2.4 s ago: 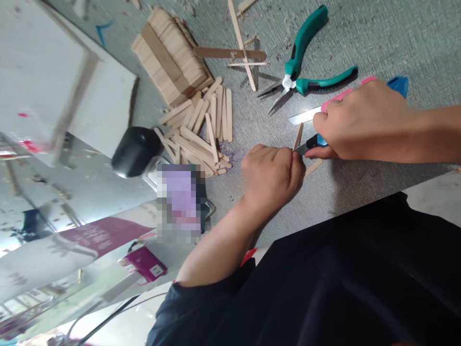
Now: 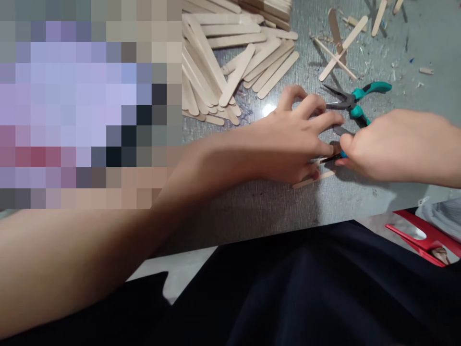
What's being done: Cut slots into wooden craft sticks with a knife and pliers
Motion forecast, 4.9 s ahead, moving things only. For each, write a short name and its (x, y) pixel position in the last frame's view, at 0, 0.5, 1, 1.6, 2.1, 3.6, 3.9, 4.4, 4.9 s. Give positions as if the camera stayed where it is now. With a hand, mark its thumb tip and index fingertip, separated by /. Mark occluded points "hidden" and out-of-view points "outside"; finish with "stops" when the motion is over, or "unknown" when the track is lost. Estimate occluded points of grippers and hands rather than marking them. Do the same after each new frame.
blue utility knife: (357, 151) (358, 152) (357, 153) (367, 168) (383, 173) (361, 184) (357, 191) (403, 146) (359, 144)
wooden craft stick: (319, 160) (320, 159) (321, 159) (324, 160) (319, 163) (315, 143) (315, 143) (313, 156) (296, 146)
left hand: (327, 178)/(329, 160) (313, 176)/(323, 163) (313, 175)/(337, 163) (321, 167)/(339, 150) (336, 164)/(331, 123) (331, 235)/(335, 197) (324, 242)/(340, 200) (307, 154)/(321, 151) (289, 157)/(281, 151)
right hand: (339, 162)/(355, 154) (339, 163)/(349, 146) (340, 163)/(352, 149) (353, 181)/(350, 166) (370, 175)/(368, 171) (340, 185)/(336, 178) (350, 183)/(333, 181) (381, 147)/(361, 124) (337, 168)/(329, 124)

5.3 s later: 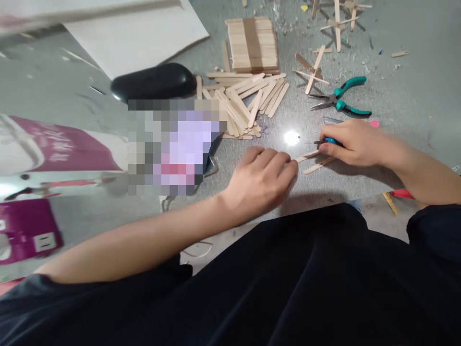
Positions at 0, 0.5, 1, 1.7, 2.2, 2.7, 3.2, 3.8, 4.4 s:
blue utility knife: (342, 143) (343, 156) (342, 154) (342, 154) (343, 154) (343, 154) (342, 154) (344, 151) (354, 147)
left hand: (292, 173)/(291, 171) (302, 212)/(309, 180) (301, 201)/(307, 181) (300, 200)/(308, 181) (299, 200)/(308, 180) (298, 199)/(309, 180) (298, 198)/(308, 180) (299, 200)/(309, 180) (296, 193)/(305, 181)
right hand: (314, 149)/(324, 149) (317, 160)/(330, 159) (315, 160)/(331, 159) (315, 160)/(332, 158) (316, 160)/(333, 156) (316, 160)/(332, 156) (316, 159)/(333, 155) (310, 156)/(338, 160) (311, 160)/(335, 157)

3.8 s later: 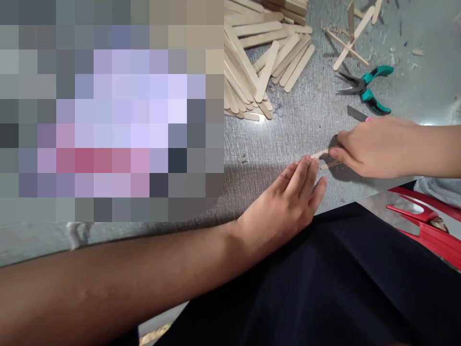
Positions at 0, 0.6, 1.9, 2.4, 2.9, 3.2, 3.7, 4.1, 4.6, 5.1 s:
blue utility knife: (360, 149) (369, 146) hidden hidden (366, 147) (365, 146) (366, 147) (365, 146) (365, 146) (359, 133)
wooden craft stick: (317, 156) (321, 155) (322, 155) (320, 155) (322, 155) (322, 156) (322, 156) (322, 155) (319, 154) (326, 147)
left hand: (308, 199)/(322, 178) (311, 193)/(320, 179) (312, 194)/(318, 175) (310, 192)/(319, 171) (309, 190)/(318, 171) (311, 193)/(319, 169) (310, 194)/(319, 172) (308, 193)/(317, 169) (315, 178)/(314, 165) (307, 162)/(306, 173)

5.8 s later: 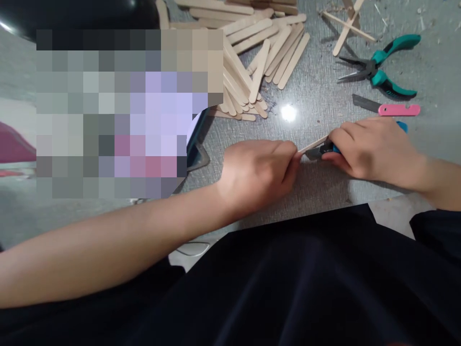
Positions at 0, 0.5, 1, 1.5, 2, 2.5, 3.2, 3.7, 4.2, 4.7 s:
blue utility knife: (356, 141) (355, 141) (351, 146) (344, 145) (350, 134) (351, 133) (348, 136) (348, 135) (346, 138) (344, 140)
wooden craft stick: (310, 147) (305, 152) (301, 144) (293, 141) (300, 150) (301, 148) (298, 150) (298, 149) (297, 140) (291, 137)
left hand: (296, 156)/(282, 172) (295, 160)/(276, 178) (291, 159)/(276, 179) (289, 154)/(272, 175) (294, 158)/(275, 177) (291, 157)/(274, 176) (290, 156)/(273, 176) (288, 158)/(273, 176) (288, 155)/(272, 174) (286, 153)/(273, 170)
right hand: (318, 154)/(334, 145) (315, 159)/(327, 145) (309, 162)/(318, 150) (303, 156)/(315, 145) (309, 161)/(324, 146) (309, 156)/(325, 138) (305, 159)/(318, 140) (303, 158)/(320, 140) (303, 156)/(318, 138) (298, 152)/(312, 141)

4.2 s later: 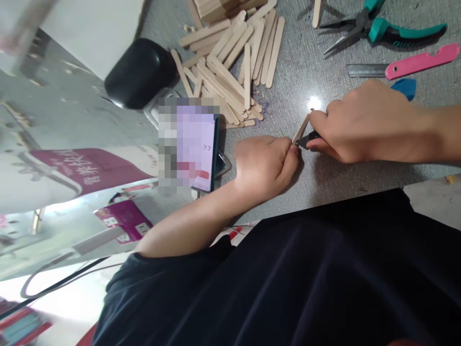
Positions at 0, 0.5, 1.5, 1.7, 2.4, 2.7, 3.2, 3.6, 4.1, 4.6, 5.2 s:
blue utility knife: (355, 115) (354, 119) (357, 107) (360, 101) (361, 100) (359, 100) (359, 106) (357, 126) stops
wooden craft stick: (300, 131) (295, 128) (301, 137) (305, 137) (312, 140) (311, 139) (315, 152) (311, 151) stops
left hand: (294, 148)/(283, 168) (292, 146)/(284, 164) (296, 147)/(283, 169) (299, 147)/(288, 167) (305, 151)/(293, 173) (301, 151)/(291, 174) (300, 157)/(294, 172) (295, 157)/(293, 172) (296, 158)/(290, 172) stops
right hand: (307, 146)/(326, 123) (302, 143)/(321, 127) (307, 143)/(329, 125) (315, 142)/(331, 123) (322, 142)/(335, 123) (319, 144)/(333, 125) (319, 130)/(336, 113) (318, 150)/(340, 140) (318, 152)/(341, 143) stops

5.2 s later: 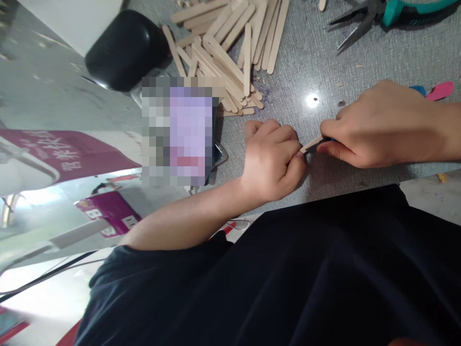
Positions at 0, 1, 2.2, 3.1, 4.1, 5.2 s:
blue utility knife: (362, 121) (363, 121) (365, 125) (363, 130) (368, 126) (367, 102)
wooden craft stick: (308, 146) (308, 146) (307, 143) (307, 140) (305, 135) (304, 137)
right hand: (318, 148)/(341, 139) (319, 148)/(340, 138) (313, 154)/(339, 143) (314, 152)/(334, 142) (322, 142)/(334, 138) (328, 127)/(353, 118)

